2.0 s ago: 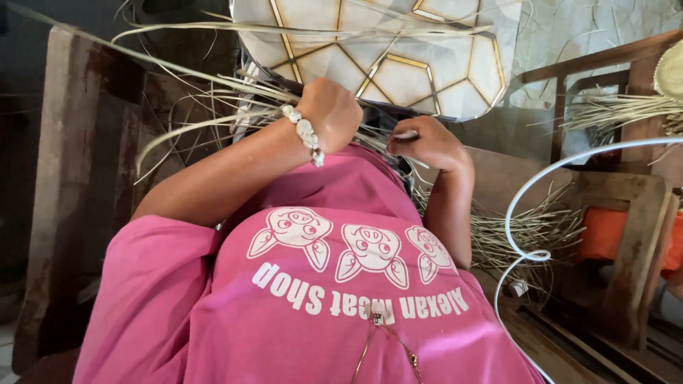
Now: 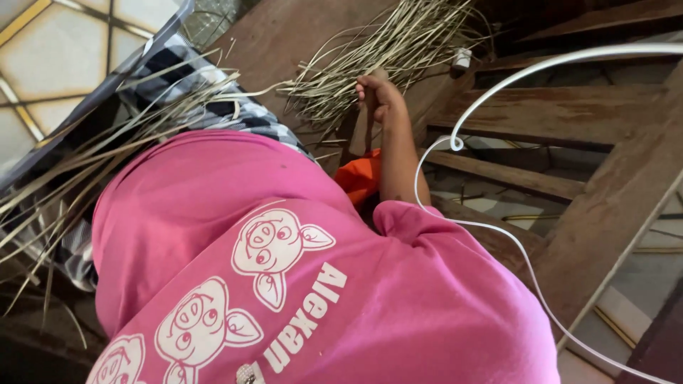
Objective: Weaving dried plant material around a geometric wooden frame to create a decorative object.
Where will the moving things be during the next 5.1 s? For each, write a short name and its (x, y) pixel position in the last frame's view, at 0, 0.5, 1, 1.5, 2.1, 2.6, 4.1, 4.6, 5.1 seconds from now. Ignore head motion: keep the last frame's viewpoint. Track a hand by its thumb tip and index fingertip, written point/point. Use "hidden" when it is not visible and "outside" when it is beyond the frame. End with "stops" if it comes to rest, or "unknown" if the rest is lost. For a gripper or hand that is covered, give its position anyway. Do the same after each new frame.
flat wooden scraper stick: (365, 119) (353, 125) (301, 100) (241, 108) (123, 77) (48, 29) outside (68, 137) (180, 2)
long dried grass strip: hidden outside outside outside (22, 88) outside outside outside outside
right hand: (359, 79)/(361, 82) (339, 75)/(341, 89) (299, 29)/(294, 40) (209, 93)/(208, 99) (55, 58)/(48, 64) outside outside (77, 190)/(70, 186) (156, 37)/(140, 27)

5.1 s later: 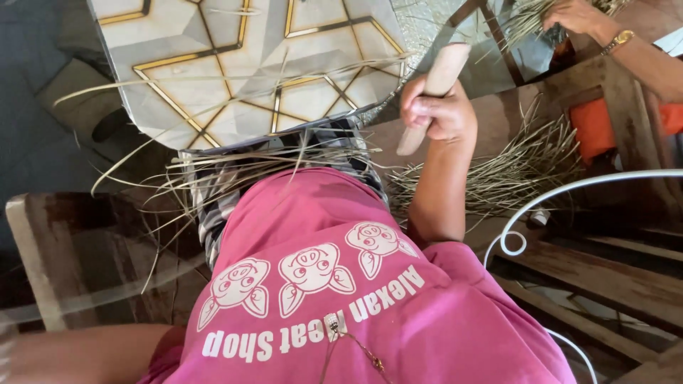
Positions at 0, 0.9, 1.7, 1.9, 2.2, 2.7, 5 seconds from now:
flat wooden scraper stick: (432, 98) (343, 138) (322, 102) (340, 9) hidden hidden hidden
long dried grass strip: (64, 309) (304, 179) (276, 81) (263, 51) (176, 17) (121, 11) (98, 120)
left hand: (65, 204)/(66, 186) (285, 204)/(301, 188) (291, 158)/(259, 80) (216, 146)/(233, 138) (29, 165)/(61, 168) (11, 157)/(49, 163) outside/(23, 229)
right hand: (410, 107)/(402, 101) (311, 149)/(309, 145) (290, 116)/(280, 118) (314, 45)/(308, 28) (324, 1)/outside outside outside

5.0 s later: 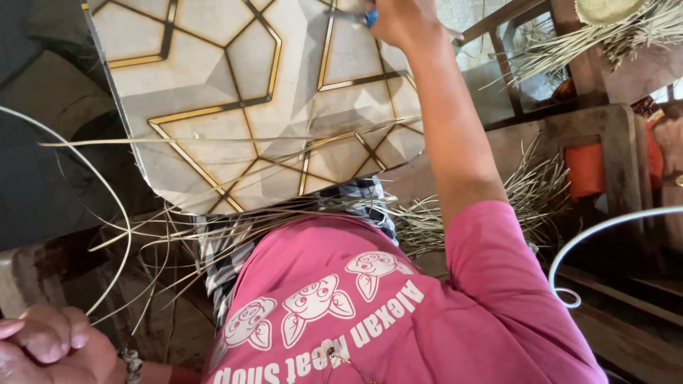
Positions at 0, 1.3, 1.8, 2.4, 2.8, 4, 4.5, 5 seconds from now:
flat wooden scraper stick: hidden hidden (342, 105) (413, 81) (243, 128) (290, 134) (394, 148) (425, 149)
blue-handled scissors: (363, 17) (355, 114) stops
long dried grass strip: (107, 187) (130, 181) (158, 187) outside outside (197, 130) (276, 190) (261, 189)
left hand: outside/(24, 330) (44, 289)/(62, 283) (76, 290)/(89, 279) (65, 342)/(90, 313) outside/(10, 303) (149, 204)/(157, 189) (161, 263)/(187, 238) (144, 282)/(165, 262)
right hand: (388, 29)/(382, 20) (365, 71)/(355, 67) (338, 106)/(319, 108) (377, 79)/(381, 80) (244, 150)/(244, 127) (242, 149)/(241, 112) (386, 124)/(363, 96) (403, 129)/(402, 115)

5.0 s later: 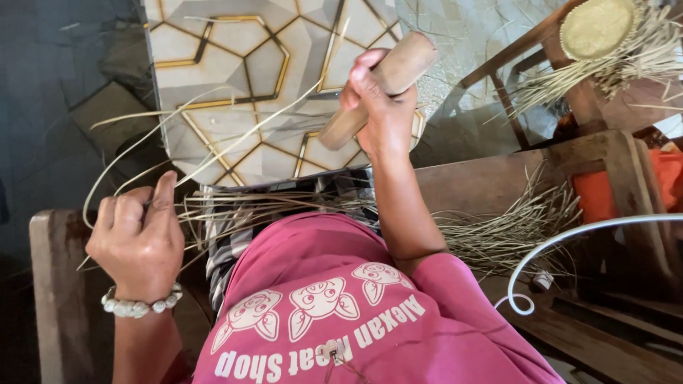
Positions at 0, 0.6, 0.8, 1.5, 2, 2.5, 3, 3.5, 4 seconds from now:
flat wooden scraper stick: (379, 91) (370, 107) (351, 115) (338, 127) (334, 132) (403, 105) (405, 112) (339, 150) (323, 186)
long dried grass strip: (256, 128) (274, 149) (257, 149) (285, 138) (290, 138) (301, 127) (290, 90) (259, 120) (294, 165)
left hand: (158, 184)/(176, 172) (171, 191)/(176, 174) (219, 189)/(212, 152) (277, 146)/(279, 145) (283, 147)/(286, 148) (240, 154)/(242, 156) (232, 148)/(231, 150) (250, 149)/(254, 150) (291, 172)/(293, 171)
right hand: (359, 70)/(361, 65) (350, 87)/(342, 91) (320, 115)/(310, 107) (302, 128)/(298, 118) (296, 134)/(304, 131) (376, 93)/(386, 88) (402, 88)/(391, 90) (318, 148)/(309, 136) (294, 177)/(293, 164)

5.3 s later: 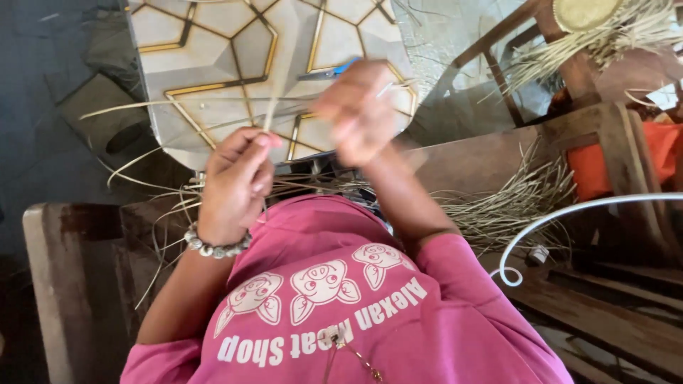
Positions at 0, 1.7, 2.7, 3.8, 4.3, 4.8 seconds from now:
flat wooden scraper stick: (368, 123) (361, 202) (338, 161) (321, 125) (305, 133) (604, 86)
long dried grass strip: (272, 107) (301, 145) (301, 151) (265, 111) (267, 149) (424, 115)
left hand: (262, 143)/(275, 142) (281, 175)/(295, 185) (296, 162)/(293, 167) (267, 185)/(265, 177) (289, 189)/(299, 196) (225, 176)/(235, 172)
right hand: (365, 71)/(372, 70) (333, 197)/(302, 164) (310, 152)/(304, 145) (281, 169)/(293, 156) (253, 161)/(273, 153) (625, 59)/(606, 58)

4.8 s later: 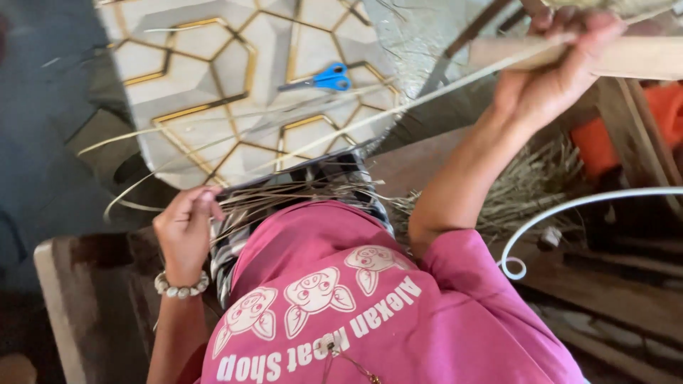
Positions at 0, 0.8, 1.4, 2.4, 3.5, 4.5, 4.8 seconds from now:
flat wooden scraper stick: (576, 58) (402, 153) (448, 69) (337, 121) (428, 81) (394, 100) (397, 127)
long dried grass strip: (395, 110) (370, 124) (374, 131) (319, 148) (345, 164) (339, 172) (337, 150)
left hand: (212, 193)/(222, 188) (355, 132)/(349, 146) (342, 167)/(344, 175) (311, 150)/(297, 161) (282, 234)/(286, 236) (303, 224)/(306, 223) (307, 191)/(306, 191)
right hand: (593, 27)/(573, 29) (383, 145)/(367, 124) (438, 62)/(416, 73) (326, 124)/(312, 131) (433, 64)/(430, 82) (380, 103)/(386, 84) (390, 119)/(365, 114)

